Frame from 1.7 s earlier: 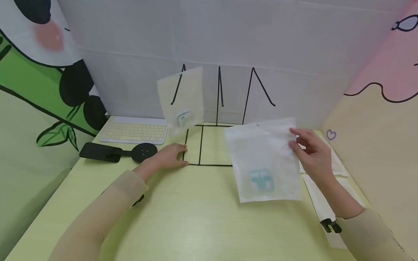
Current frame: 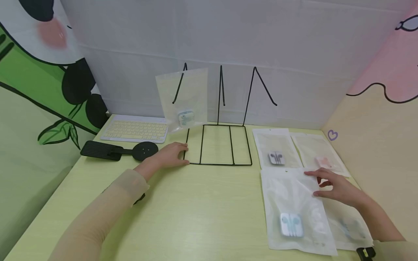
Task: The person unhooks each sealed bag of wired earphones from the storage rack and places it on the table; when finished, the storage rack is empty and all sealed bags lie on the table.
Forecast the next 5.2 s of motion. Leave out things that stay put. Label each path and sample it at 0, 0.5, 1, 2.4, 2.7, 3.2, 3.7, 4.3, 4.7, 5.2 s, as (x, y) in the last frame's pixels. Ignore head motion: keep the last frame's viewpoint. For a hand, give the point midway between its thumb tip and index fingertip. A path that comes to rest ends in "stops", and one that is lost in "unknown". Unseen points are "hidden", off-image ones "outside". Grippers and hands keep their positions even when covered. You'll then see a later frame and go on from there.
left hand: (183, 156) (183, 156) (183, 156) (183, 155) (183, 155) (181, 146) (173, 131) (156, 97) (161, 84) (169, 80)
right hand: (302, 184) (297, 190) (296, 191) (246, 150) (243, 154) stops

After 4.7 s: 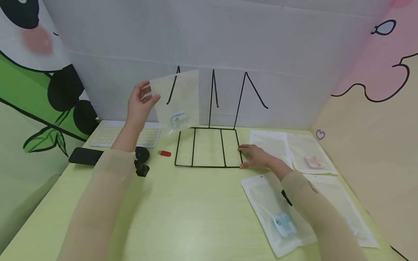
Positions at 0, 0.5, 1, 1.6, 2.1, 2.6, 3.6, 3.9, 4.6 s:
glossy sealed bag with light blue earphones: (176, 102) (178, 101) (176, 112) (172, 119) (171, 127) (170, 139) (202, 186) (207, 199) (209, 207)
left hand: (150, 89) (157, 84) (155, 85) (152, 90) (149, 98) (145, 109) (183, 153) (187, 162) (193, 171)

